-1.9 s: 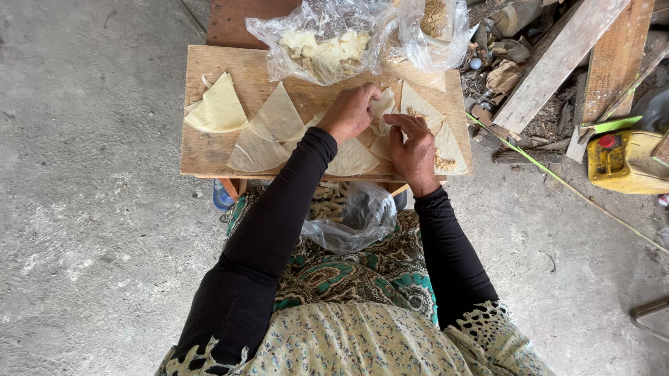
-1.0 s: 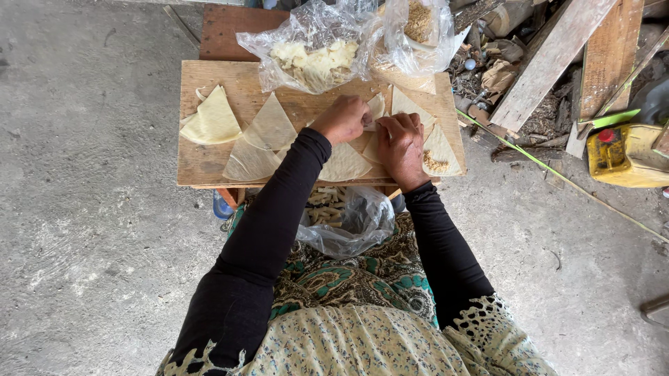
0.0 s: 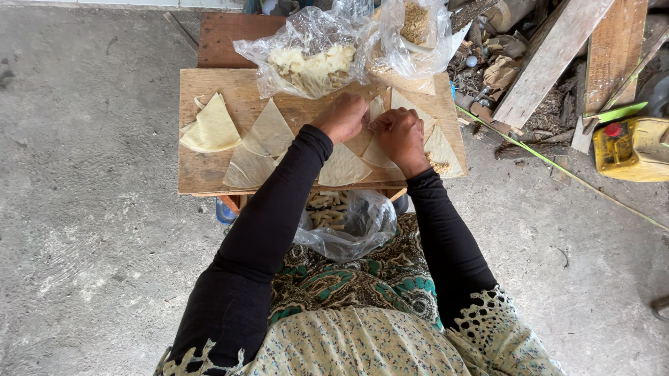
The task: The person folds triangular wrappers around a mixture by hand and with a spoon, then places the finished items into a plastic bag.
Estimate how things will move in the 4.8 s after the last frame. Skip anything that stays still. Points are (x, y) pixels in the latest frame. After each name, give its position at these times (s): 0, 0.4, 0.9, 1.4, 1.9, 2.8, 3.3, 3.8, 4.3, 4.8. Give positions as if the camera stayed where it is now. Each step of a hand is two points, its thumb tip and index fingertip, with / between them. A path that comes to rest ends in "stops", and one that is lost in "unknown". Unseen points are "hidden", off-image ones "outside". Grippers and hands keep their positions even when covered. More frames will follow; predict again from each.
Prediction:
triangular pastry wrapper: (374, 113) (375, 113) (375, 111) (378, 107) (378, 104) (379, 101) (374, 96) (356, 144) (355, 208) hidden
left hand: (358, 116)/(358, 117) (355, 122)/(359, 123) (363, 112)/(367, 108) (367, 117)/(367, 107) (361, 116)/(372, 101) (366, 109)/(365, 106) (360, 101)/(365, 85) (357, 156)/(352, 138) (349, 208)/(348, 209) (393, 127)/(377, 125)
right hand: (377, 123)/(378, 123) (375, 129)/(376, 126) (378, 138)/(376, 121) (373, 131)/(379, 109) (383, 117)/(382, 108) (378, 120)/(378, 109) (375, 115)/(382, 96) (373, 152)/(367, 154) (367, 213)/(367, 202) (429, 113)/(433, 115)

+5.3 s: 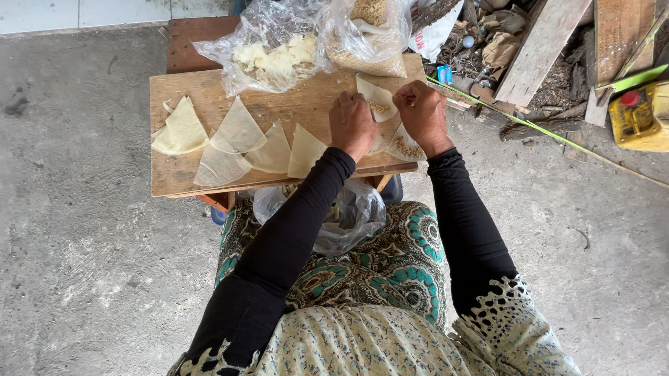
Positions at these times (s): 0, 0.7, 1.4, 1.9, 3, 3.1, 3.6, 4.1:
triangular pastry wrapper: (377, 99) (352, 126) (348, 127) (347, 125) (348, 121) (347, 122) (349, 131) (345, 128)
left hand: (369, 113)/(361, 110) (340, 123)/(343, 124) (348, 131)/(347, 115) (344, 133)/(350, 131) (353, 126)/(351, 124) (353, 127)/(348, 125) (343, 134)/(343, 135) (346, 139)/(346, 137)
right hand: (396, 98)/(401, 96) (372, 127)/(376, 124) (369, 133)/(366, 129) (366, 142)/(362, 137) (366, 125)/(365, 122) (364, 131)/(357, 126) (366, 141)/(364, 137) (362, 144)/(364, 140)

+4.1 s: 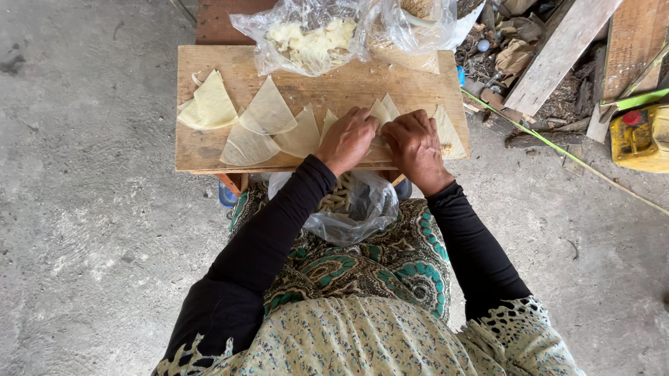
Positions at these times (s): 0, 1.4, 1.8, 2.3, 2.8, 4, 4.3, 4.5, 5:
left hand: (367, 132)/(367, 130) (376, 157)/(374, 140) (373, 155)/(372, 140) (373, 157)/(372, 141) (372, 156)/(369, 151) (372, 151)/(366, 154) (371, 152)/(368, 145) (371, 153)/(369, 143) (369, 154)/(369, 132)
right hand: (386, 138)/(388, 134) (342, 76)/(327, 63) (345, 72)/(322, 60) (410, 105)/(383, 104) (403, 124)/(385, 109) (396, 117)/(380, 98) (408, 121)/(387, 105) (400, 109)/(391, 94) (470, 117)/(450, 113)

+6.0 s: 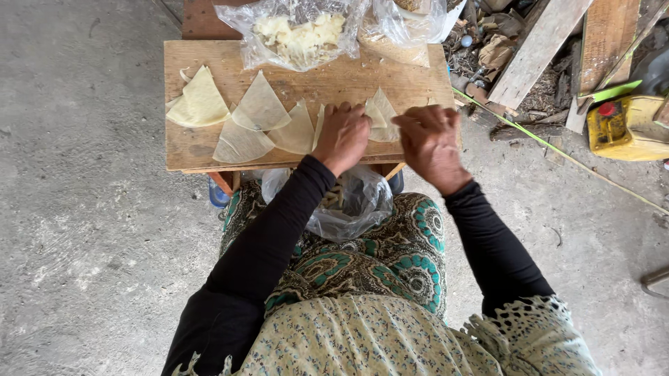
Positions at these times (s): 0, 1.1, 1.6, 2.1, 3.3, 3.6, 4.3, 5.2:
triangular pastry wrapper: (373, 117) (371, 118) (370, 110) (360, 163) hidden hidden hidden hidden
white plastic spoon: hidden hidden hidden hidden hidden (410, 19) (410, 120) (401, 123)
left hand: (358, 131)/(361, 128) (357, 129)/(358, 117) (358, 112)/(358, 107) (357, 141)/(342, 149) (277, 233)/(283, 242) stops
right hand: (404, 124)/(400, 121) (374, 130)/(382, 99) (370, 115)/(374, 91) (363, 176)/(371, 162) (413, 23)/(410, 28) (435, 26)/(430, 29) (445, 129)/(440, 131) (434, 131)/(435, 127)

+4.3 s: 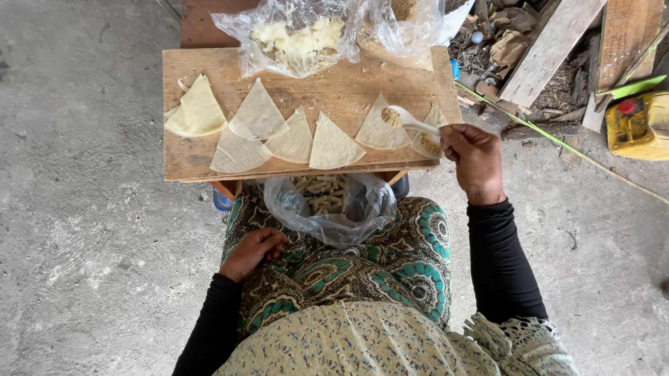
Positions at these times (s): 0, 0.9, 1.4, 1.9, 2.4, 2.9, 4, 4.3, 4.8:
white plastic spoon: (412, 122) (403, 126) (378, 135) (350, 149) (354, 145) (431, 29) hidden hidden hidden
left hand: (280, 234)/(285, 244) (280, 235)/(286, 245) (282, 235)/(287, 244) (279, 235)/(286, 244) (280, 235)/(287, 244) (279, 239)/(285, 246) (321, 165)/(314, 165) (326, 162)/(319, 156) (330, 153)/(325, 156)
right hand: (449, 131)/(443, 133) (437, 134)/(437, 129) (414, 141)/(412, 137) (383, 152)/(383, 147) (389, 149)/(387, 145) (474, 52)/(464, 65) (363, 152)/(366, 151) (359, 146)/(354, 144) (419, 137)/(419, 134)

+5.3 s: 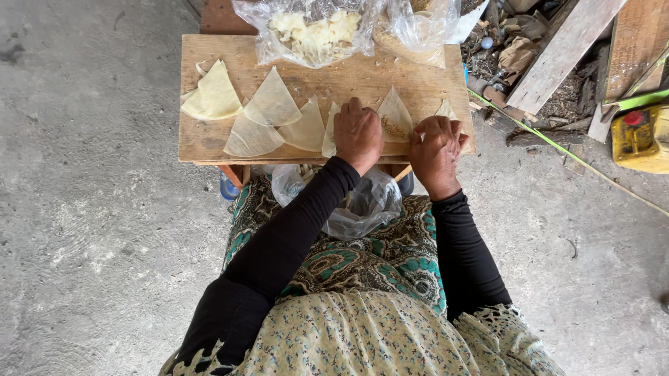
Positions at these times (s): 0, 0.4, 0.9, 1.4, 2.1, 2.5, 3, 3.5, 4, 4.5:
left hand: (372, 129)/(368, 128) (384, 121)/(383, 116) (385, 119)/(388, 109) (383, 120)/(387, 114) (379, 126)/(390, 117) (377, 131)/(383, 129) (382, 135)/(381, 133) (387, 124)/(383, 123) (381, 128)/(382, 120) (380, 122)/(381, 119)
right hand: (412, 134)/(418, 131) (410, 123)/(414, 120) (417, 134)/(409, 125) (409, 140)/(406, 133) (407, 138)/(403, 132) (401, 146)/(400, 135) (403, 150)/(402, 138) (401, 126)/(404, 121) (396, 130)/(399, 126) (398, 128)/(398, 121)

